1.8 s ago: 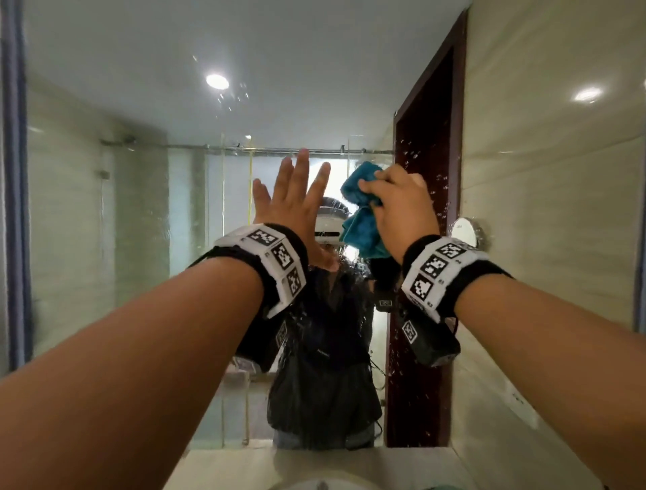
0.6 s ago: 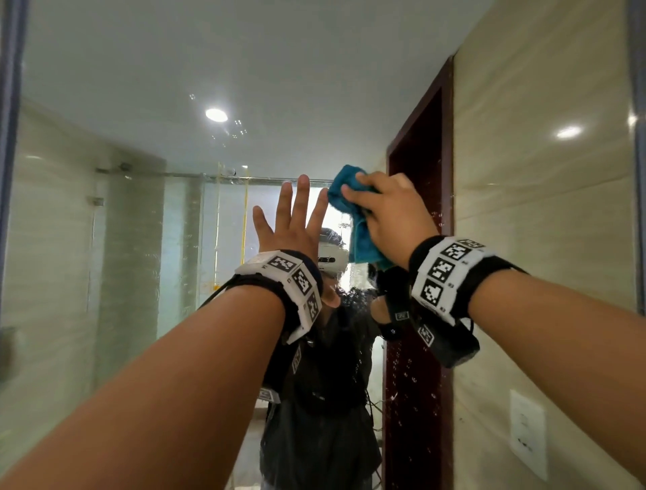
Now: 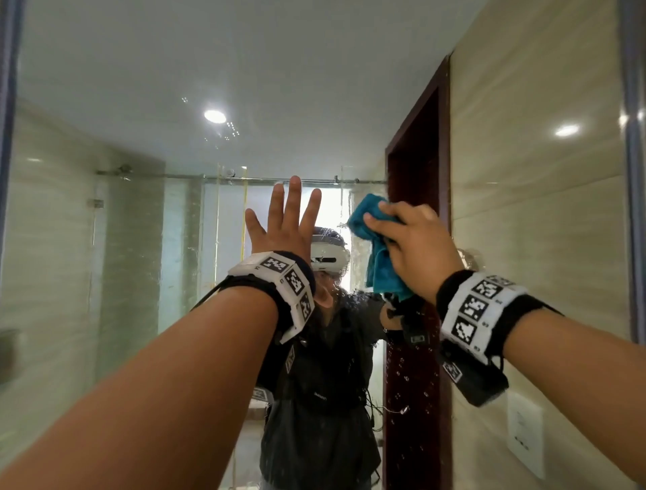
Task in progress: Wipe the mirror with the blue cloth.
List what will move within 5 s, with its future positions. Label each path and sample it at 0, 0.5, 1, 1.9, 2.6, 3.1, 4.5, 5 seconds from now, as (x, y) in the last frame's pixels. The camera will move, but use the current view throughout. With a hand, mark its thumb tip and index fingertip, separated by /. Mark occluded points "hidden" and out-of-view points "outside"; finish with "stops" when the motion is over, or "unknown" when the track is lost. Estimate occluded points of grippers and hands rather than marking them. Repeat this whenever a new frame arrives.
blue cloth: (376, 237) (396, 245) (316, 229) (298, 172) (350, 215) (360, 238) (383, 276) (360, 305)
left hand: (332, 302)/(313, 189) (333, 303)/(314, 190) (256, 256)/(216, 151) (246, 259)/(212, 154) (355, 283)/(320, 185) (344, 253)/(317, 181) (337, 311)/(319, 199) (331, 355)/(314, 246)
right hand: (388, 238)/(368, 217) (410, 246)/(390, 221) (324, 225)/(302, 200) (302, 161)/(277, 141) (364, 211)/(351, 188) (364, 262)/(361, 225) (397, 295)/(375, 269) (369, 329)/(366, 299)

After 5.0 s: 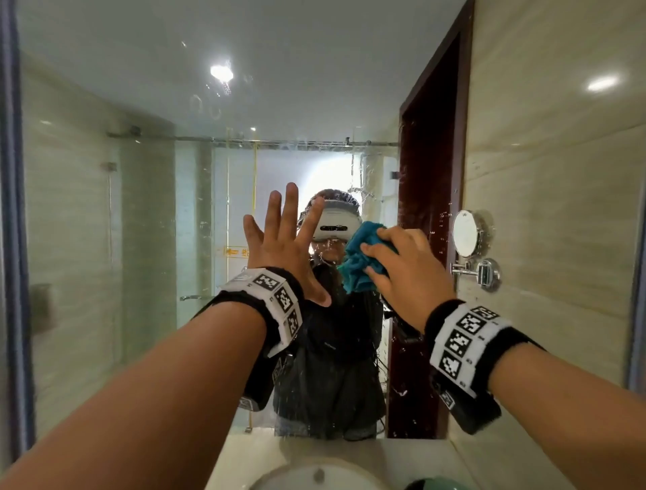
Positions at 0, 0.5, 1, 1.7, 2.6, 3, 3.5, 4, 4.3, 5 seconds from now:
blue cloth: (361, 256) (368, 266) (366, 304) (389, 262) (359, 349) (376, 308) (356, 410) (339, 419) (353, 416) (397, 438)
left hand: (333, 301)/(317, 197) (336, 304)/(317, 196) (339, 306)/(317, 195) (340, 307)/(316, 195) (332, 404)/(330, 301) (337, 404)/(330, 300) (337, 405)/(330, 303) (324, 431)/(319, 338) (323, 437)/(320, 337) (325, 441)/(323, 348)
right hand: (369, 277)/(367, 250) (383, 282)/(365, 260) (378, 322)/(362, 295) (397, 275)/(391, 247) (373, 369)/(354, 342) (391, 325)/(377, 296) (370, 426)/(351, 407) (340, 426)/(336, 403) (360, 428)/(347, 406) (401, 452)/(390, 433)

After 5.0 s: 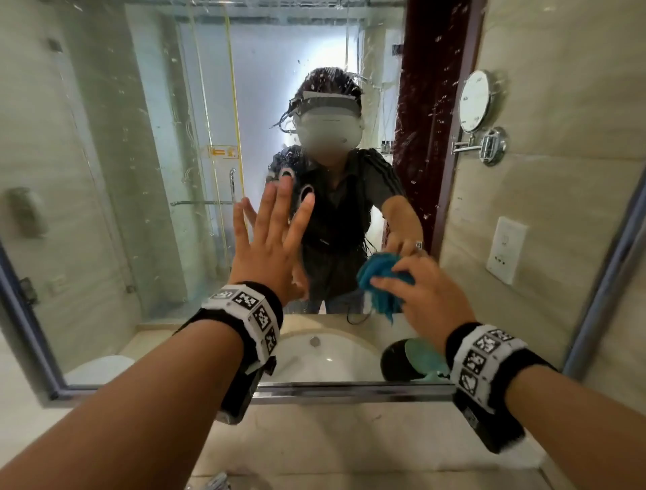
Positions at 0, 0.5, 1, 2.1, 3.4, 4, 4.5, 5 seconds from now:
blue cloth: (383, 283) (350, 345) (374, 329) outside outside outside outside outside
left hand: (312, 290)/(305, 195) (332, 363)/(326, 281) (331, 363)/(324, 283) (383, 53)/outside (382, 73)/outside (383, 74)/outside (385, 74)/outside (412, 58)/outside
right hand: (386, 294)/(375, 278) (344, 357)/(346, 337) (383, 350)/(372, 328) outside outside outside outside outside

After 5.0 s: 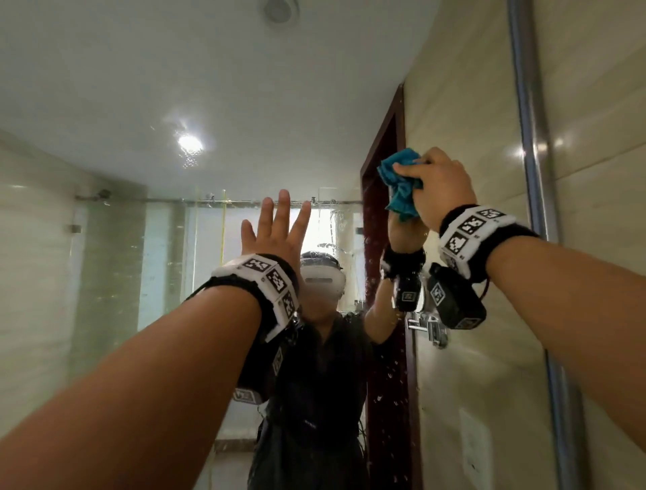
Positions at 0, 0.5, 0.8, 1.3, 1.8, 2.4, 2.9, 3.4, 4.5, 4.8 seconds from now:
blue cloth: (401, 180) (385, 265) (414, 222) (338, 309) (352, 347) (360, 363) (420, 313) (429, 305) (409, 296) (372, 384)
left hand: (321, 310)/(305, 202) (324, 312)/(302, 205) (321, 329)/(300, 217) (320, 339)/(299, 227) (330, 352)/(305, 240) (357, 395)/(336, 280) (358, 407)/(335, 288) (360, 414)/(333, 296) (360, 438)/(334, 320) (359, 442)/(334, 325)
right hand: (404, 175)/(403, 167) (396, 278)/(374, 253) (424, 228)/(407, 204) (354, 335)/(327, 307) (363, 371)/(340, 340) (370, 381)/(350, 352) (428, 319)/(418, 293) (430, 301)/(432, 289) (408, 284)/(421, 282) (382, 398)/(359, 368)

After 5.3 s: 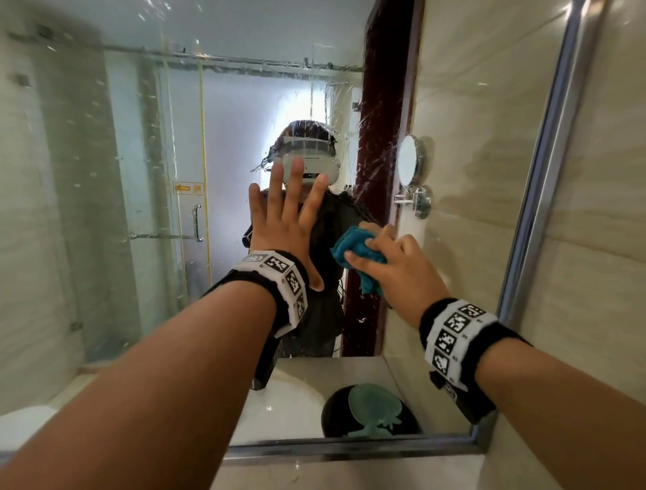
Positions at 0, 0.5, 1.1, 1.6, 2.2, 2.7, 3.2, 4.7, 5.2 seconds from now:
blue cloth: (356, 256) (348, 287) (406, 213) (346, 210) (373, 252) (437, 217) (458, 227) (329, 355) (366, 317)
left hand: (330, 282)/(316, 172) (330, 290)/(314, 179) (332, 294)/(312, 183) (327, 299)/(309, 196) (326, 310)/(311, 205) (326, 321)/(312, 216) (330, 327)/(314, 224) (309, 354)/(301, 266) (312, 363)/(301, 276)
right hand: (359, 273)/(342, 248) (359, 309)/(338, 289) (412, 222)/(399, 196) (357, 221)/(335, 193) (373, 268)/(364, 242) (437, 221)/(431, 202) (458, 224)/(464, 217) (355, 394)/(327, 369) (375, 335)/(360, 313)

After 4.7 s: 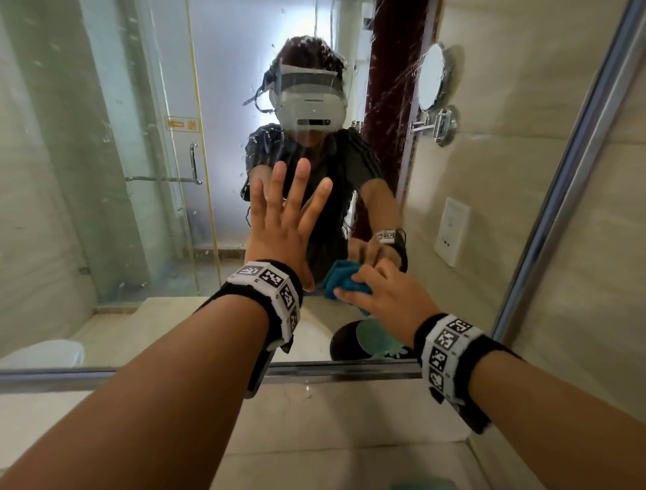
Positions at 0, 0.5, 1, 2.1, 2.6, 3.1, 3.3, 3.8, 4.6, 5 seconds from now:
blue cloth: (345, 281) (388, 239) (452, 238) (315, 288) (304, 331) (312, 358) (331, 310) (335, 304) (399, 257) (401, 290)
left hand: (324, 278)/(318, 176) (328, 287)/(318, 189) (327, 306)/(319, 201) (275, 327)/(274, 242) (276, 333)/(267, 248) (277, 338)/(262, 256) (276, 340)/(262, 256) (282, 303)/(282, 226) (344, 279)/(358, 186) (347, 311)/(362, 228)
right hand: (372, 318)/(343, 294) (397, 257)/(382, 234) (459, 254)/(441, 229) (326, 309)/(310, 285) (326, 356)/(299, 332) (334, 376)/(308, 356) (337, 318)/(322, 303) (348, 327)/(328, 303) (412, 268)/(393, 248) (383, 318)/(394, 309)

